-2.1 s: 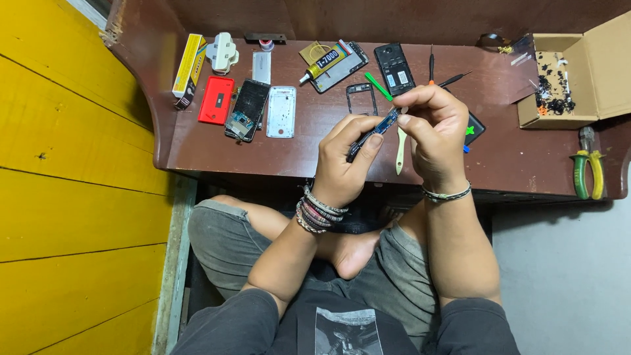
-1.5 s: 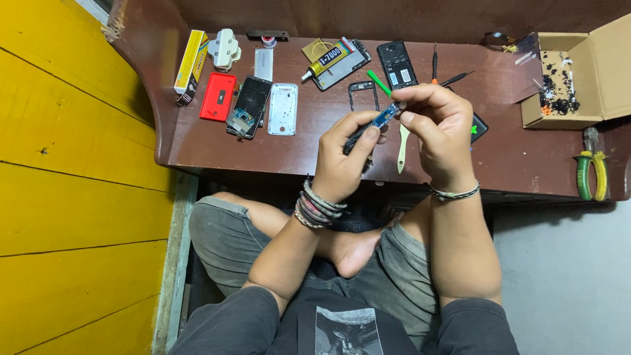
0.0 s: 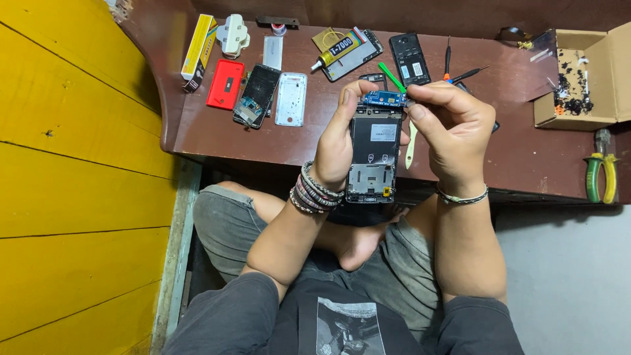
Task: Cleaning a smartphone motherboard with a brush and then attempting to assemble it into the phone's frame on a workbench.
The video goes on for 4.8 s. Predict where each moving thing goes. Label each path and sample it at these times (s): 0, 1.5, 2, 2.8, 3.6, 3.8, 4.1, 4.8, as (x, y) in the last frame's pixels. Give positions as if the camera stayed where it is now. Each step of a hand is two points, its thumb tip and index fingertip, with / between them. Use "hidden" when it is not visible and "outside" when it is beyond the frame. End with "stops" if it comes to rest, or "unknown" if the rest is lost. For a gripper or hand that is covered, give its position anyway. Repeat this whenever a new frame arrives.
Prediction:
black smartphone frame: (375, 153) (381, 162) (381, 161) (383, 162) (383, 160) (388, 161) (394, 155) (393, 142)
small blue circuit board: (385, 99) (388, 109) (388, 112) (392, 116) (391, 113) (395, 115) (398, 109) (384, 96)
left hand: (347, 91)/(373, 86) (339, 91)/(390, 98) (340, 91)/(387, 102) (342, 92)/(389, 105) (354, 94)/(390, 106) (372, 101)/(393, 106) (378, 100)/(397, 102) (371, 102)/(383, 89)
right hand: (407, 108)/(412, 91) (406, 119)/(412, 105) (410, 116)/(412, 109) (416, 118)/(417, 110) (412, 118)/(408, 112) (413, 115)/(407, 108) (419, 106)/(411, 98) (397, 116)/(395, 102)

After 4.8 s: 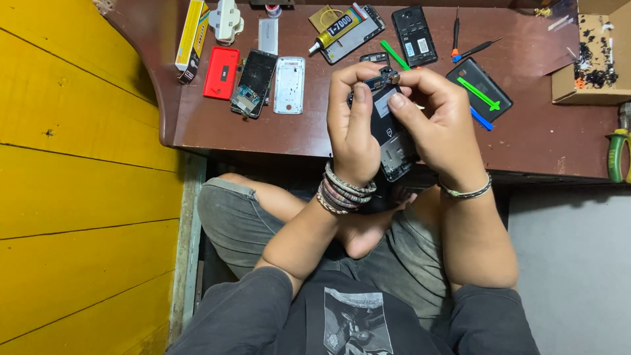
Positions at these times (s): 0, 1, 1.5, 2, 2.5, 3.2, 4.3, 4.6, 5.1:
black smartphone frame: (390, 130) (395, 124) (399, 125) (400, 125) (402, 125) (400, 129) stops
small blue circuit board: (379, 82) (378, 82) (382, 96) (383, 96) stops
left hand: (364, 89)/(377, 75) (361, 87)/(358, 93) (372, 101)/(366, 111) (376, 101)/(377, 95) (375, 105)/(373, 99) (381, 108)/(379, 103) (378, 103)/(374, 103) stops
right hand: (394, 103)/(392, 87) (402, 100)/(397, 90) (404, 99)/(402, 93) (404, 100)/(403, 96) (404, 98)/(411, 94) (403, 99)/(409, 96) (401, 101)/(408, 97) (401, 101)/(408, 96) (406, 100)/(403, 99)

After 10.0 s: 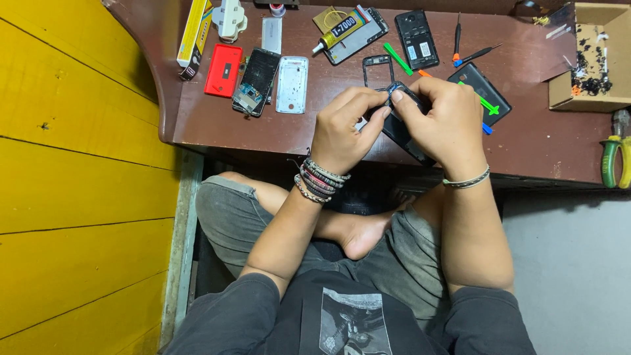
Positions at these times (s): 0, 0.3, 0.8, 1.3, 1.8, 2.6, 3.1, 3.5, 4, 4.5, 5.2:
black smartphone frame: (399, 126) (400, 125) (402, 123) (400, 120) (392, 126) (381, 130) (373, 77) (378, 90) (347, 83) (343, 84) (351, 91)
small blue circuit board: (391, 92) (391, 95) (386, 98) (386, 90) (376, 94) (370, 102) (341, 93) (358, 117) (345, 112) (344, 110) (349, 117)
screwdriver with purple cap: hidden hidden hidden hidden hidden hidden (365, 129) (365, 129) (365, 129) (364, 137) (398, 113)
left hand: (386, 105)/(391, 96) (386, 105)/(389, 96) (388, 106)/(385, 92) (377, 95)/(374, 90) (370, 101)/(371, 100) (362, 102)/(366, 109) (340, 85)/(346, 85) (343, 93)/(356, 92) (331, 102)/(334, 99) (331, 99)/(332, 96) (337, 103)/(337, 93)
right hand: (404, 98)/(407, 105) (404, 99)/(405, 103) (410, 98)/(405, 100) (406, 96)/(400, 98) (392, 105)/(387, 104) (382, 113)/(378, 112) (398, 85)/(395, 81) (400, 86)/(395, 76) (381, 122)/(372, 109) (370, 131)/(371, 129) (399, 114)/(396, 109)

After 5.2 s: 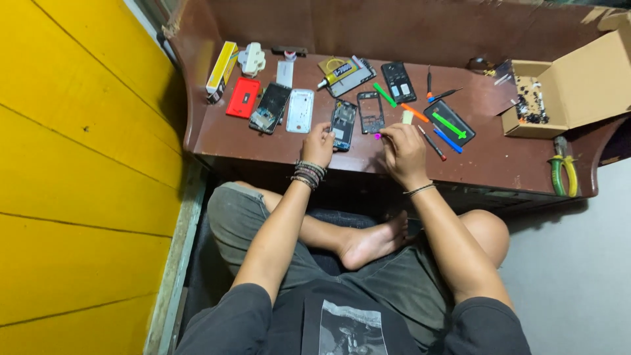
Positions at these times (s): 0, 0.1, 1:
screwdriver with purple cap: (383, 136) (383, 130) (416, 93)
right hand: (383, 136)/(380, 132) (381, 130)/(378, 127) (413, 103)/(416, 99)

